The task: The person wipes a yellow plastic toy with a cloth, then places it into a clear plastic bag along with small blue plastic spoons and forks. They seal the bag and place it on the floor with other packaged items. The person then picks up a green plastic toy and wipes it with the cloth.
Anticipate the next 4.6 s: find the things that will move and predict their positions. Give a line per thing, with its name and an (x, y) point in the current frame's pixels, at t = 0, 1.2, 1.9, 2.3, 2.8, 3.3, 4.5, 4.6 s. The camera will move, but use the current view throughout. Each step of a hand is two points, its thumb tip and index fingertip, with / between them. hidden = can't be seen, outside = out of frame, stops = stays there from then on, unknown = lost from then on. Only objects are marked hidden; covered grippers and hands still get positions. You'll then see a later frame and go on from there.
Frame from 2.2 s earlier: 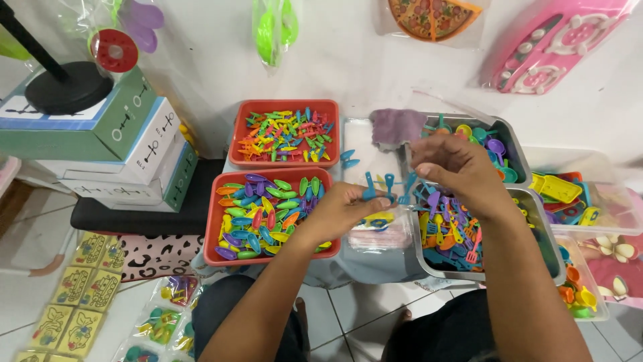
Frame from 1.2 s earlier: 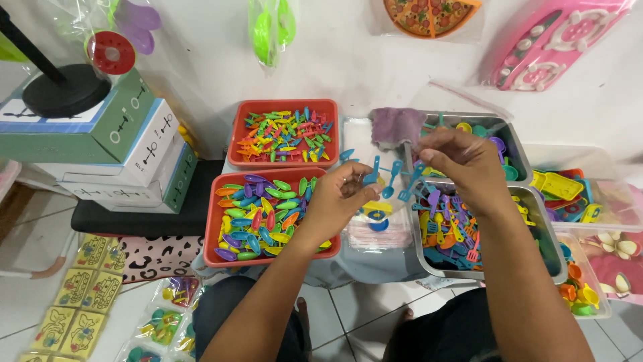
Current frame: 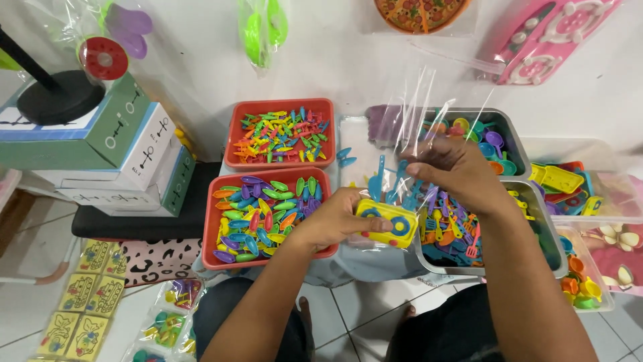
clear plastic bag: (417, 146) (410, 132) (410, 126) (413, 111) (406, 136) (389, 143) (357, 183) (357, 183)
yellow toy stove with blue burners: (388, 223) (385, 211) (380, 200) (380, 196) (379, 199) (380, 206) (357, 219) (355, 221)
blue toy utensils: (395, 184) (394, 180) (386, 174) (383, 174) (379, 177) hidden hidden hidden
left hand: (386, 230)/(384, 219) (378, 231)/(380, 216) (381, 221)/(381, 201) (381, 217)/(378, 197) (380, 217)/(378, 198) (379, 205)/(374, 161) (353, 174)/(367, 169) (355, 175)/(368, 169)
right hand: (408, 169)/(408, 162) (418, 151)/(416, 139) (406, 176)/(407, 161) (408, 161)/(410, 150) (400, 184)/(399, 169) (392, 182)/(387, 179) (381, 197)/(368, 182) (382, 201)/(372, 187)

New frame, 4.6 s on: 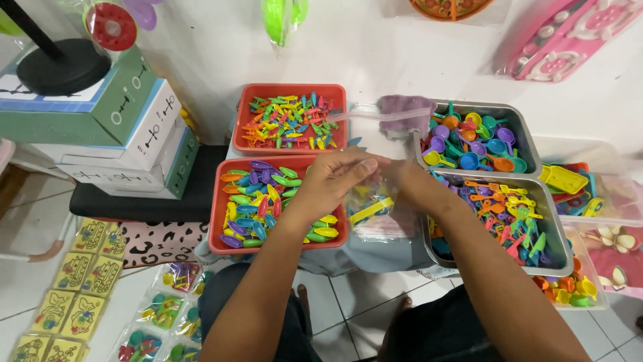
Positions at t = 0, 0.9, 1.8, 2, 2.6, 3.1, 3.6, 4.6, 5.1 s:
clear plastic bag: (374, 171) (375, 175) (423, 193) (393, 199) (386, 194) (385, 194) (394, 196) (392, 196) (398, 189)
yellow toy stove with blue burners: (370, 210) (370, 210) (397, 245) (375, 259) (376, 249) (376, 249) (380, 253) (380, 254) (386, 246)
pair of small yellow toy food pieces: hidden hidden (471, 119) (479, 121) (434, 143) (435, 137) (429, 157) (406, 173) (409, 158)
left hand: (373, 163)/(386, 158) (376, 165)/(387, 162) (420, 209)/(430, 195) (396, 185)/(401, 173) (395, 189)/(402, 176) (403, 198)/(413, 183) (411, 207)/(420, 193) (407, 204)/(411, 196) (406, 211)/(413, 194)
right hand: (391, 192)/(381, 177) (393, 170)/(395, 169) (472, 121)/(486, 92) (497, 112)/(500, 103) (443, 139)/(441, 127) (437, 146)/(444, 129) (432, 173)/(433, 152) (413, 170)/(414, 116) (427, 160)/(426, 121)

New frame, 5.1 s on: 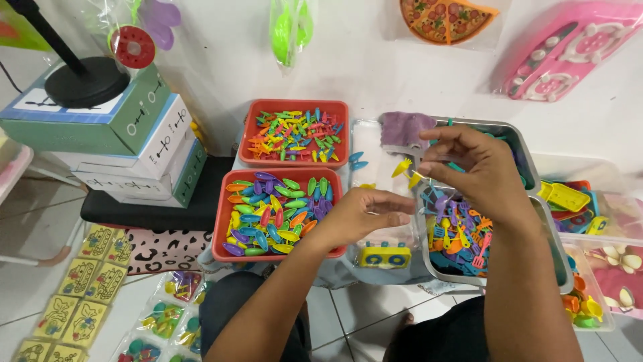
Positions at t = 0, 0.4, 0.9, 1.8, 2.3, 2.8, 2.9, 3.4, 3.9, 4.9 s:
clear plastic bag: (397, 201) (400, 191) (416, 162) (416, 155) (419, 160) (418, 168) (414, 168) (413, 178) (400, 171) (397, 164)
yellow toy stove with blue burners: (385, 257) (387, 245) (398, 219) (395, 223) (400, 220) (399, 214) (398, 214) (402, 208) (404, 205) (398, 190)
pair of small yellow toy food pieces: (408, 172) (394, 190) (410, 161) (395, 179) (399, 184) (388, 194) (388, 193) (391, 191) (390, 195) (384, 178)
left hand: (404, 223)/(412, 207) (400, 213)/(409, 205) (395, 214)/(403, 203) (394, 206)/(403, 198) (392, 223)/(400, 199) (394, 221)/(401, 194) (393, 219)/(400, 195) (393, 211)/(397, 192) (393, 215)/(395, 205) (381, 184)/(388, 182)
right hand: (425, 174)/(423, 137) (443, 165)/(435, 113) (432, 157)/(431, 145) (415, 169)/(409, 158) (414, 185)/(410, 172) (415, 181)/(411, 166) (407, 197)/(406, 180) (411, 188)/(407, 181) (402, 184)/(398, 175) (409, 171)/(401, 159)

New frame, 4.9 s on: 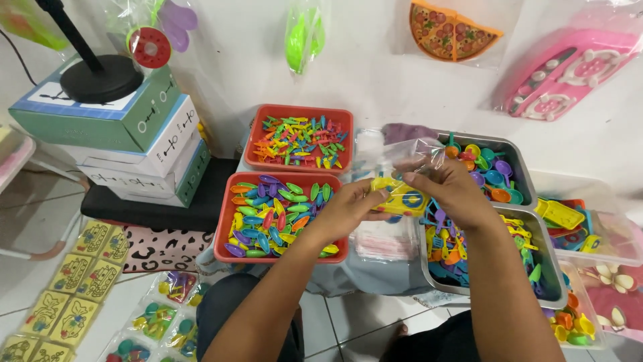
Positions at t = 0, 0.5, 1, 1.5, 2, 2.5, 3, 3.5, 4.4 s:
clear plastic bag: (400, 173) (396, 182) (394, 178) (397, 180) (397, 166) (391, 184) (371, 195) stops
yellow toy stove with blue burners: (400, 198) (394, 203) (392, 199) (397, 202) (395, 193) (393, 209) (371, 237) (367, 237) (361, 241)
pair of small blue toy food pieces: (361, 170) (361, 170) (361, 170) (361, 170) (361, 170) hidden hidden hidden (474, 132)
left hand: (384, 191)/(390, 190) (380, 187)/(385, 194) (375, 186)/(381, 191) (390, 211)/(391, 200) (383, 186)/(390, 191) (374, 175)/(378, 156) (363, 166)/(371, 147) (372, 165)/(379, 158) (386, 182)/(388, 167)
right hand: (411, 180)/(404, 168) (400, 183)/(392, 175) (401, 177)/(394, 166) (397, 184)/(390, 177) (397, 182)/(397, 167) (397, 188)/(394, 183) (407, 183)/(403, 170) (366, 177)/(357, 168) (491, 147)/(502, 129)

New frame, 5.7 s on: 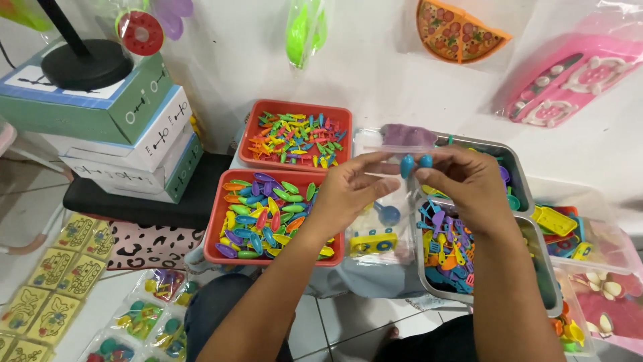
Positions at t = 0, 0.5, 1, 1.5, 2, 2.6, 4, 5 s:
clear plastic bag: (380, 201) (397, 185) (404, 184) (413, 187) (430, 168) (435, 149) (402, 172) (399, 171)
yellow toy stove with blue burners: (373, 242) (382, 219) (386, 229) (390, 229) (392, 213) (390, 203) (385, 199) (388, 194)
pair of small blue toy food pieces: (416, 165) (429, 154) (402, 182) (409, 178) (421, 169) (407, 191) (398, 201) (401, 194)
left hand: (394, 187)/(391, 156) (396, 201)/(400, 191) (405, 210)/(407, 201) (398, 202)/(403, 197) (394, 213)/(403, 190) (391, 200)/(397, 179) (395, 197)/(395, 172) (396, 188)/(395, 165)
right hand: (416, 178)/(422, 162) (440, 165)/(444, 148) (439, 163)/(443, 152) (420, 186)/(419, 168) (460, 154)/(456, 128) (423, 186)/(417, 170) (407, 194)/(404, 175) (423, 162)/(422, 158)

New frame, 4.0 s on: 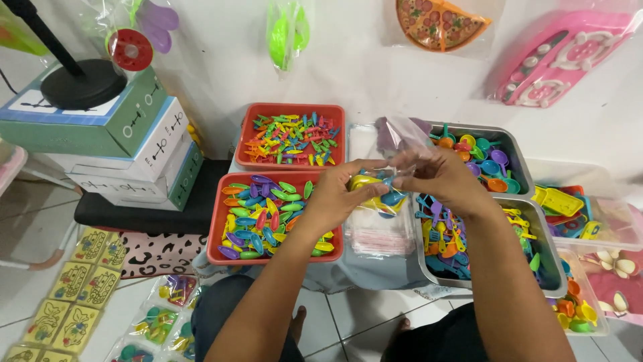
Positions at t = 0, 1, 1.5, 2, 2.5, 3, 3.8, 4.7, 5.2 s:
clear plastic bag: (392, 166) (389, 165) (374, 181) (374, 194) (376, 194) (373, 189) (377, 193) stops
yellow toy stove with blue burners: (377, 194) (380, 189) (379, 216) (370, 232) (371, 229) (367, 231) stops
pair of small blue toy food pieces: (390, 195) (392, 187) (379, 209) (377, 226) (379, 226) (372, 228) (372, 232) (372, 235) (369, 237)
small yellow toy pot: hidden hidden hidden (363, 196) (363, 196) (374, 183) (409, 143) (386, 169) (371, 175)
left hand: (385, 191)/(384, 166) (385, 182)/(384, 159) (373, 166)/(362, 138) (374, 168)/(382, 156) (378, 166)/(383, 154) (374, 167)/(380, 157) (392, 186)/(390, 151) (395, 192)/(397, 153) (391, 191)/(386, 138)
right hand: (399, 187)/(395, 168) (413, 154)/(411, 150) (392, 216)/(387, 196) (412, 191)/(392, 178) (380, 193)/(371, 174) (392, 187)/(383, 170) (434, 149)/(434, 133) (406, 177)/(404, 167) (400, 170)/(452, 96)

